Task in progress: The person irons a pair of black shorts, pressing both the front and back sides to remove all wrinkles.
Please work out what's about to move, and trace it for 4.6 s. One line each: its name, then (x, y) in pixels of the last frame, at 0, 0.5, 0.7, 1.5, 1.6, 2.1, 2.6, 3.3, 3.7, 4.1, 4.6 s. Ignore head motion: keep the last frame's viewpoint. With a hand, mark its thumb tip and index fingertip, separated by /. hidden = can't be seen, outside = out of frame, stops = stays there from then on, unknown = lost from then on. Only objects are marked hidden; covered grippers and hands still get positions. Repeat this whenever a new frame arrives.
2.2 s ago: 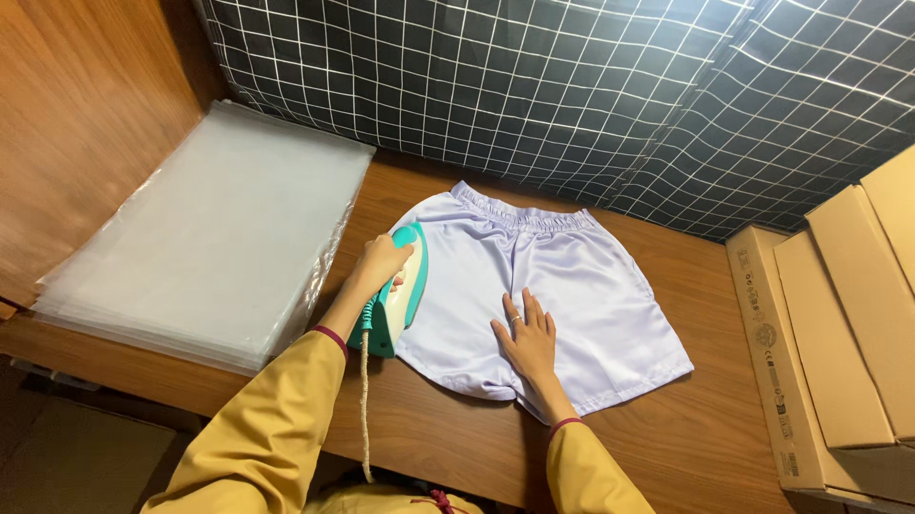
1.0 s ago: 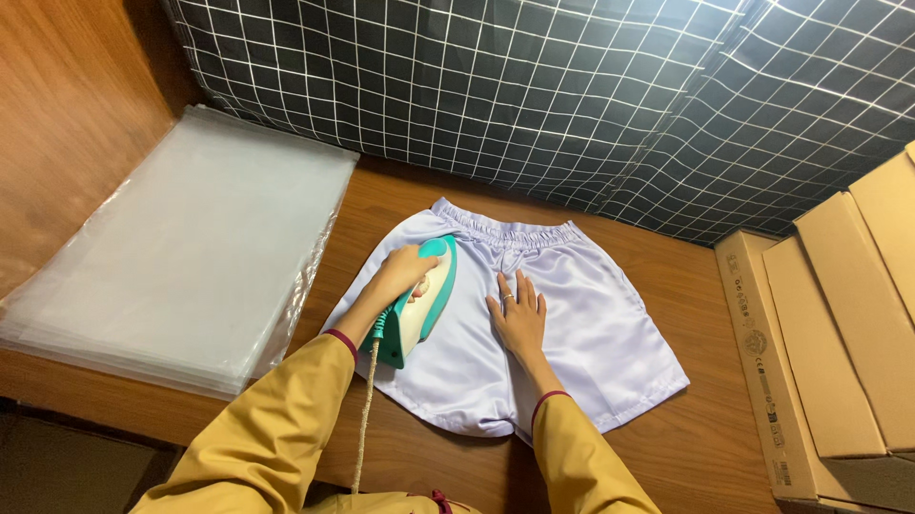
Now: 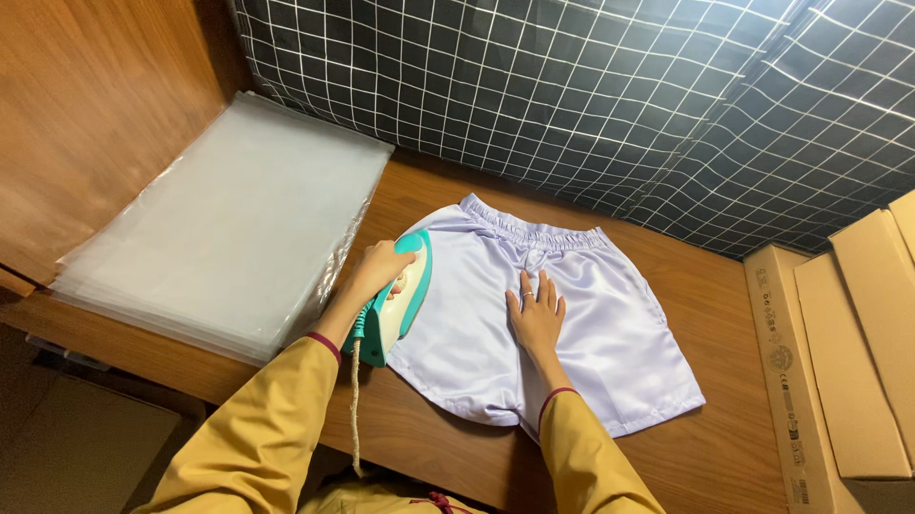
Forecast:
teal and white iron: (396, 294) (473, 320) (481, 300) (434, 299) (419, 296) (424, 281) (461, 286) (417, 245) (416, 265) (418, 255) (475, 267)
left hand: (415, 261)/(403, 260) (507, 287)/(491, 295) (509, 271)/(495, 276) (459, 268)/(441, 271) (444, 263)/(426, 266) (446, 248)/(433, 248) (489, 257)/(480, 260) (438, 208)/(426, 207) (439, 225)/(428, 229) (441, 217)/(429, 218) (503, 229)/(490, 235)
right hand: (508, 293)/(523, 274) (522, 294)/(526, 278) (514, 296)/(525, 277) (514, 290)/(527, 272) (513, 292)/(527, 274) (506, 309)/(519, 283) (510, 314)/(518, 285) (511, 314)/(519, 285) (508, 314)/(517, 286) (505, 316)/(516, 290) (497, 299)/(518, 280)

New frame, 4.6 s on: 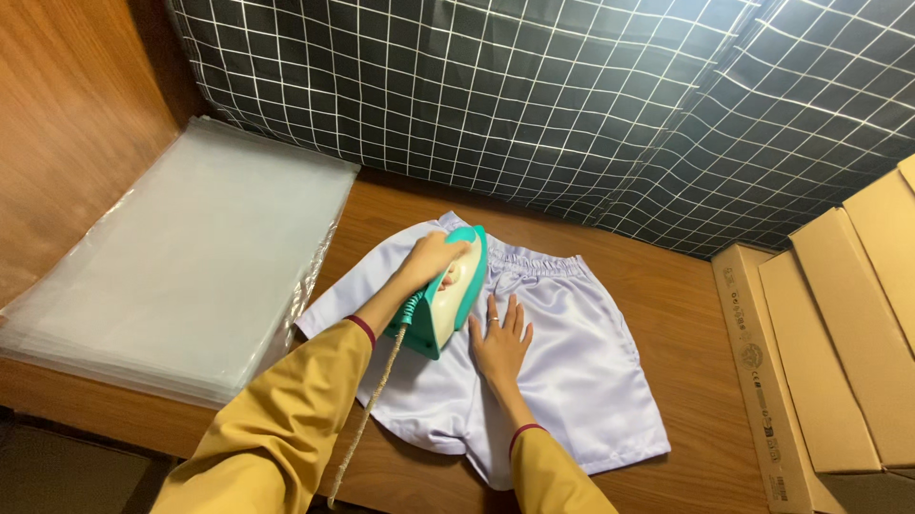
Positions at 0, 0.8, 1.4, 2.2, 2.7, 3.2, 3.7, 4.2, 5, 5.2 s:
teal and white iron: (445, 290) (470, 273) (472, 281) (534, 309) (529, 275) (554, 329) (544, 321) (558, 286) (660, 317) (683, 311)
left hand: (470, 250)/(457, 255) (503, 243)/(491, 247) (510, 237)/(501, 245) (494, 279)/(499, 265) (490, 281)/(495, 262) (481, 284)/(490, 268) (504, 292)/(510, 275) (503, 292)/(509, 274) (510, 313)/(510, 286) (509, 320)/(505, 294)
right hand: (470, 319)/(490, 297) (473, 318)/(486, 298) (516, 292)/(515, 284) (529, 286)/(553, 276) (530, 248)/(554, 230) (548, 302)/(572, 275) (546, 296)/(571, 274) (566, 262)/(591, 245) (651, 336)/(676, 336) (664, 342)/(690, 342)

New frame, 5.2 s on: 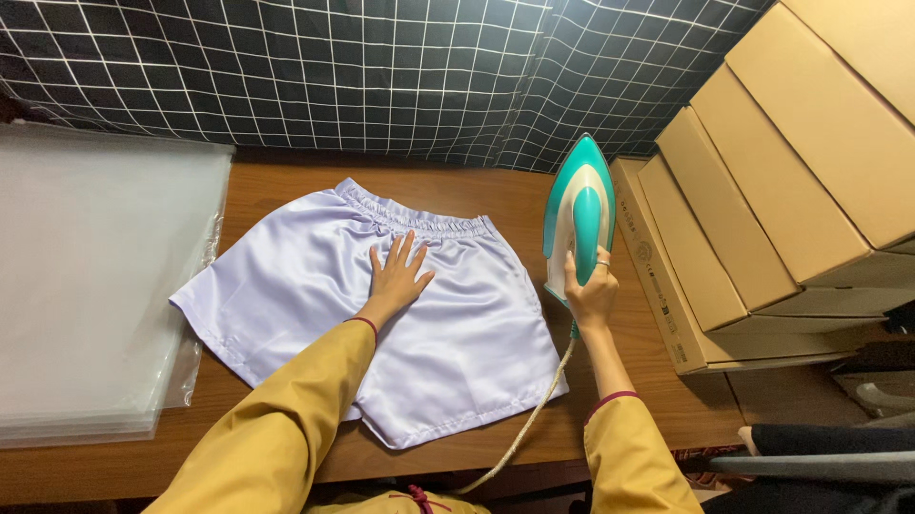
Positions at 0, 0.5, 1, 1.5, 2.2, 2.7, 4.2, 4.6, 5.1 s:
lavender satin shorts: (383, 307) (383, 307) (383, 307) (383, 307) (373, 309) (350, 273) (375, 280) (370, 285) (374, 298)
left hand: (432, 273)/(424, 250) (426, 259)/(417, 237) (423, 246)/(415, 226) (419, 258)/(413, 236) (270, 241)/(241, 227) (257, 201)/(248, 197) (349, 245)/(334, 242) (350, 238)/(326, 235) (367, 226)/(349, 232)
right hand: (569, 256)/(590, 251) (568, 245)/(585, 246) (558, 260)/(585, 260) (512, 263)/(533, 255) (441, 297)/(446, 271) (415, 263)/(426, 241) (452, 267)/(454, 259) (440, 220)/(462, 215) (439, 233)/(440, 224)

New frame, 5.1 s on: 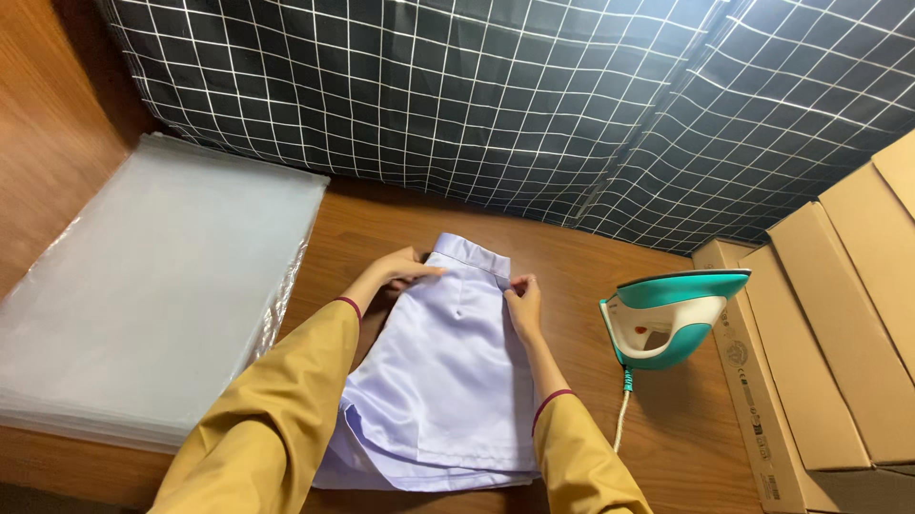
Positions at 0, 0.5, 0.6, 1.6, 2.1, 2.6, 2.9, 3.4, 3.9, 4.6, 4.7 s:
lavender satin shorts: (442, 371) (447, 371) (447, 372) (454, 346) (454, 346) (454, 346) (461, 333) (458, 343) (458, 332) (458, 337) (455, 344)
left hand: (440, 275)/(421, 277) (460, 243)/(446, 241) (461, 253)/(444, 244) (457, 287)/(460, 263) (440, 331)/(438, 301) (430, 331)/(432, 301) (379, 324)/(371, 304) (372, 283)/(373, 284) (368, 302)/(350, 316) (366, 324)/(359, 317) (358, 340)/(353, 339)
right hand: (510, 292)/(512, 282) (499, 281)/(502, 289) (500, 281)/(506, 290) (461, 292)/(468, 266) (465, 325)/(475, 297) (445, 342)/(459, 313) (454, 329)/(469, 303) (457, 326)/(471, 303) (454, 330)/(470, 312) (512, 367)/(512, 341) (526, 361)/(516, 340)

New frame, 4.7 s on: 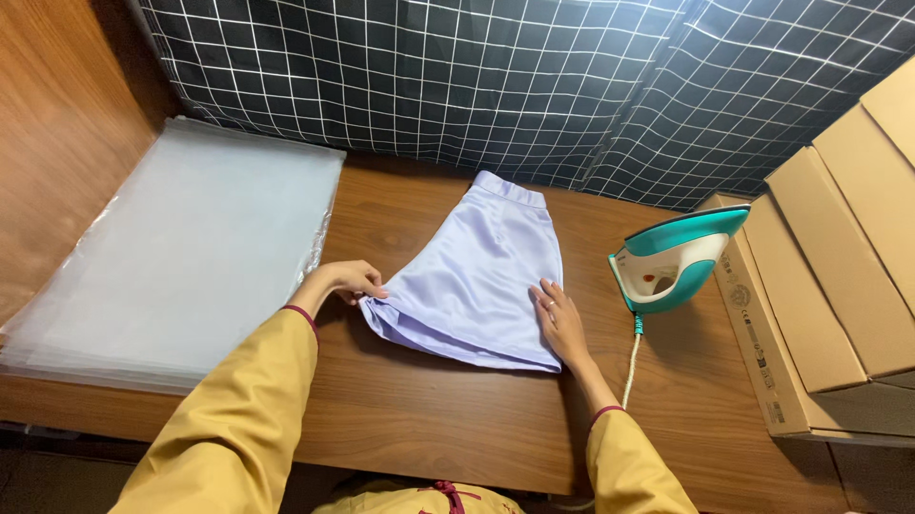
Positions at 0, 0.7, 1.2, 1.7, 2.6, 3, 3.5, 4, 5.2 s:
lavender satin shorts: (479, 277) (491, 290) (498, 245) (493, 245) (482, 253) (490, 265) stops
clear plastic bag: (184, 251) (184, 251) (184, 251) (184, 251) (184, 251) (184, 251) (184, 251) (191, 251) (316, 281)
left hand: (382, 296)/(377, 296) (427, 280)/(455, 263) (432, 240)/(420, 250) (434, 227)/(422, 229) (467, 229)/(473, 204) (450, 238)/(435, 219) (386, 234)/(373, 210) (304, 243)/(291, 256) (385, 285)/(395, 276)
right hand: (539, 305)/(529, 287) (553, 317)/(548, 286) (559, 275)/(563, 276) (565, 259)/(567, 264) (533, 249)/(553, 226) (499, 253)/(518, 233) (497, 262)/(506, 233) (480, 268)/(499, 245) (459, 186)/(503, 197)

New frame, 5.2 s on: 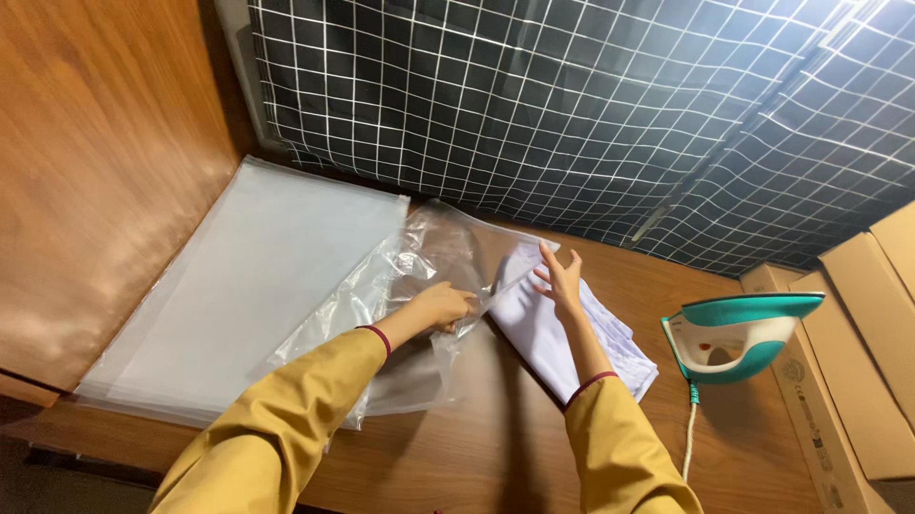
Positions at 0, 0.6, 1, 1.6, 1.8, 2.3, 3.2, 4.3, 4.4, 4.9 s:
clear plastic bag: (393, 321) (345, 266) (345, 274) (345, 269) (332, 268) (324, 249) (307, 272) (310, 250) (311, 257) (323, 261)
left hand: (451, 327)/(460, 319) (432, 330)/(418, 300) (457, 306)/(446, 304) (459, 344)/(451, 342) (456, 310)/(454, 317) (457, 253)/(452, 266) (459, 231)/(455, 240) (459, 240)/(415, 221) (454, 264)/(435, 250) (462, 282)/(459, 287)
right hand: (541, 242)/(575, 253) (473, 318)/(477, 312) (439, 334)/(438, 327) (468, 295)/(480, 294) (459, 297)/(465, 288) (457, 265)/(458, 259) (462, 236)/(461, 241) (442, 303)/(444, 306) (438, 302)/(441, 306) (455, 287)/(460, 290)

